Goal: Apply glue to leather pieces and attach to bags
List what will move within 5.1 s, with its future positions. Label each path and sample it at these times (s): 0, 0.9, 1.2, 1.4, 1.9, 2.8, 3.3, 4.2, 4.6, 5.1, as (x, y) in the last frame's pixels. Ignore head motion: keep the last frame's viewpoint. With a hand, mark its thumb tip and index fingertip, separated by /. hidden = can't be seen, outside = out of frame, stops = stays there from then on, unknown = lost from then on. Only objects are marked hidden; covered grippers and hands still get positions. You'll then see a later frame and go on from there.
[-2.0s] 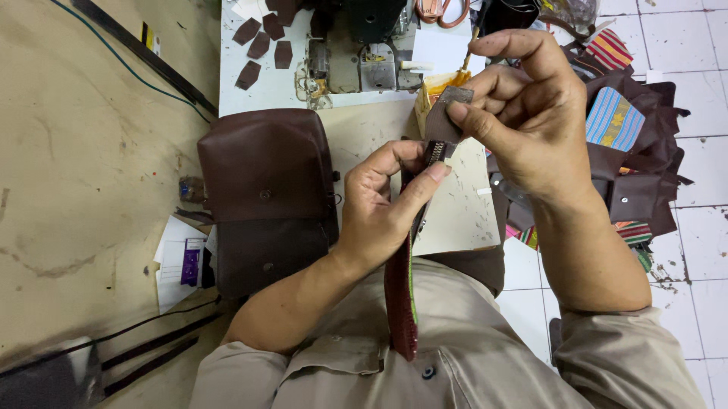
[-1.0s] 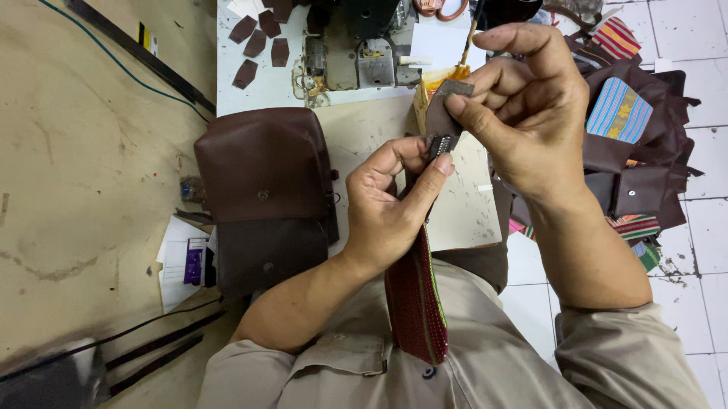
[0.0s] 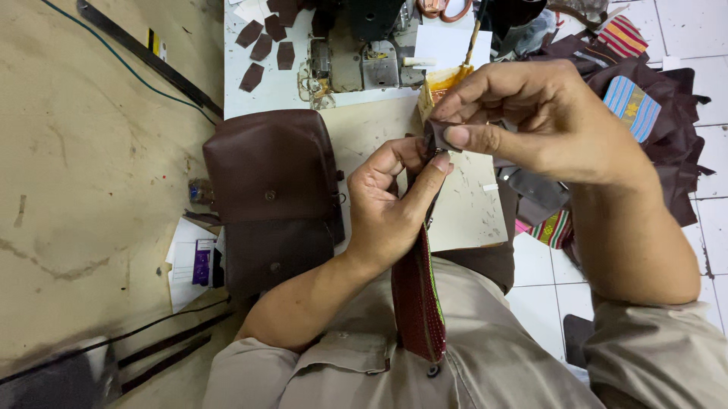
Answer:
brown leather bag with red woven flap: (417, 233) (419, 233) (417, 234) (416, 235) (414, 236) (408, 229) (401, 222) stops
small brown leather tab: (441, 134) (439, 130) (436, 131) (434, 134) (430, 130) (422, 129) (409, 131) (403, 126) (401, 126) (409, 127)
left hand: (445, 160)/(437, 158) (442, 159)/(434, 162) (439, 159)/(433, 159) (436, 160)/(431, 164) (431, 159)/(428, 156) (424, 159)/(418, 156) (400, 153)/(402, 152) (398, 138)/(398, 120) (394, 138)/(396, 114) (400, 137)/(403, 113)
right hand: (450, 136)/(441, 119) (438, 138)/(425, 119) (434, 140)/(422, 120) (433, 144)/(420, 120) (427, 137)/(418, 120) (413, 137)/(415, 125) (433, 124)/(424, 118) (415, 131)/(423, 146) (414, 134)/(427, 147) (421, 137)/(436, 147)

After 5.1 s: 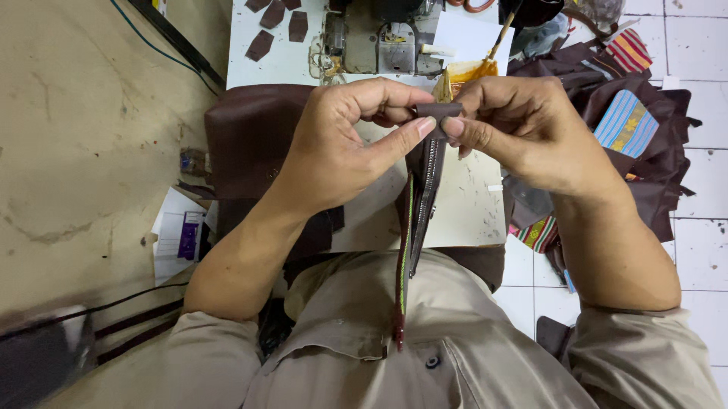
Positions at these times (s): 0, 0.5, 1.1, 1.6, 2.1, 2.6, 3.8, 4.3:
brown leather bag with red woven flap: (419, 210) (422, 207) (424, 209) (422, 210) (426, 210) (433, 213) (443, 218) (450, 215)
small brown leather tab: (438, 116) (443, 114) (443, 114) (445, 119) (455, 117) (456, 122) (485, 118) (490, 117)
left hand: (431, 126)/(436, 100) (436, 129)/(436, 92) (438, 130)/(431, 85) (434, 138)/(425, 97) (450, 122)/(442, 82) (452, 117)/(442, 80) (471, 136)/(461, 96) (476, 134)/(459, 106)
right hand: (448, 127)/(462, 140) (448, 130)/(461, 139) (451, 127)/(458, 141) (460, 142)/(461, 146) (457, 135)/(474, 141) (466, 119)/(467, 138) (485, 127)/(493, 134) (483, 130)/(488, 131)

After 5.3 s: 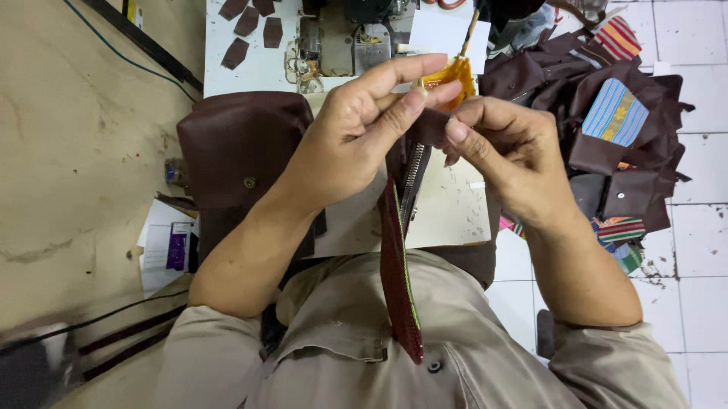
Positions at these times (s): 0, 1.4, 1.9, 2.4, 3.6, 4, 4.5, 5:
brown leather bag with red woven flap: (400, 216) (418, 225) (419, 217) (418, 213) (420, 219) (419, 218) (416, 220) (413, 221)
small brown leather tab: (431, 127) (446, 117) (446, 116) (444, 115) (451, 119) (453, 112) (446, 115) (437, 118)
left hand: (423, 101)/(445, 58) (434, 153)/(425, 143) (435, 120)/(433, 135) (425, 101)/(421, 135) (449, 157)/(444, 159) (445, 156)/(436, 163) (441, 158)/(431, 167) (437, 157)/(428, 158)
right hand: (452, 127)/(451, 148) (476, 117)/(460, 150) (453, 128)/(458, 141) (453, 126)/(457, 140) (462, 120)/(462, 134) (448, 120)/(452, 135) (444, 123)/(434, 126) (448, 127)/(460, 152)

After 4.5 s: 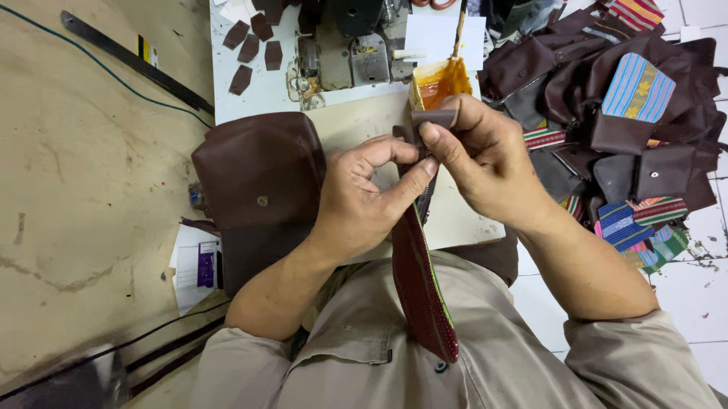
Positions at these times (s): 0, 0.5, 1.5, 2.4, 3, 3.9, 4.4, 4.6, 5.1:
brown leather bag with red woven flap: (413, 227) (410, 228) (411, 227) (454, 229) (446, 221) (670, 331) hidden hidden hidden
small brown leather tab: (433, 122) (425, 126) (427, 137) (455, 139) hidden hidden hidden hidden hidden
left hand: (433, 164)/(424, 173) (428, 163)/(421, 165) (416, 126)/(415, 141) (455, 185)/(448, 172) (362, 219)/(372, 229) (353, 316)/(327, 249) (176, 163)/(189, 166) (219, 189)/(184, 177) (228, 178)/(186, 170)
right hand: (431, 130)/(424, 133) (436, 133)/(451, 156) (441, 134)/(443, 151) (432, 260)/(460, 171) (481, 244)/(497, 168) (601, 302)/(602, 305) (527, 184)/(514, 184) (441, 178)/(438, 181) (354, 179)/(354, 173)

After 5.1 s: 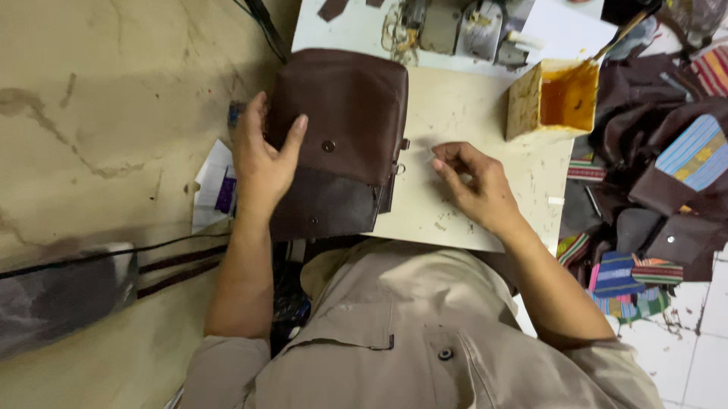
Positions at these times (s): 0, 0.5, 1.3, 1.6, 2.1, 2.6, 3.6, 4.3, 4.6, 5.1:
brown leather bag with dark striped woven flap: (336, 148) (385, 141) (410, 171) (391, 172) (361, 174) (373, 191) (474, 235) (493, 252) (488, 255) (484, 260)
small brown leather tab: outside outside outside outside outside (383, 1) (548, 103) (595, 162) stops
left hand: (307, 120)/(266, 96) (358, 126)/(329, 87) (373, 232)/(380, 203) (390, 262)/(397, 236) (393, 178)/(371, 171) (395, 178)/(389, 158) (503, 243)/(497, 242) (557, 227)/(553, 220) (552, 222)/(545, 217) (550, 221)/(549, 208)
right hand: (436, 164)/(436, 157) (426, 148)/(455, 92) (459, 128)/(432, 123) (410, 113)/(395, 111) outside (378, 11)/outside (547, 106)/(544, 76) (593, 161)/(587, 143) (591, 160)/(583, 158) (592, 161)/(585, 150)

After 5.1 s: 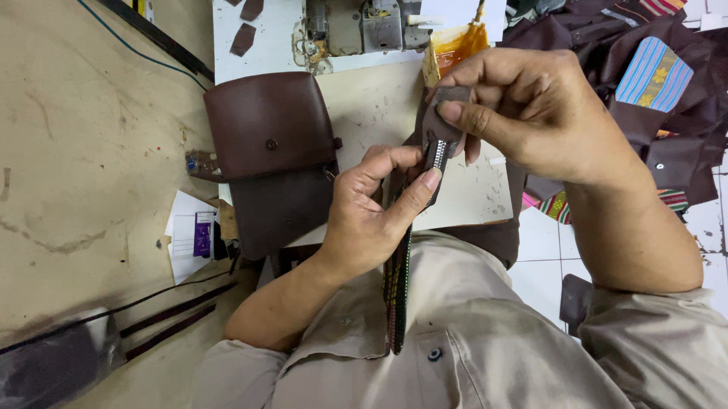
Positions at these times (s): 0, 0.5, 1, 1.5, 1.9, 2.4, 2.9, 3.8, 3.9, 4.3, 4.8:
small brown leather tab: (448, 116) (440, 122) (433, 125) (426, 118) (425, 117) (421, 119) (413, 141) (417, 134) (417, 132) (410, 137) (405, 144)
left hand: (435, 179)/(433, 167) (436, 177)/(432, 173) (434, 176)/(430, 174) (430, 168)/(428, 164) (430, 165)/(426, 166) (425, 164)/(419, 170) (427, 167)/(417, 169) (425, 164)/(413, 177) (424, 164)/(413, 178) (423, 165)/(413, 177) (416, 166)/(412, 178)
right hand: (443, 114)/(437, 106) (444, 115)/(436, 101) (443, 115)/(434, 97) (442, 110)/(434, 95) (441, 109)/(435, 93) (470, 69)/(442, 89) (437, 137)/(434, 126) (425, 140)/(425, 123) (423, 140)/(425, 124) (421, 140)/(424, 123) (417, 144)/(418, 125)

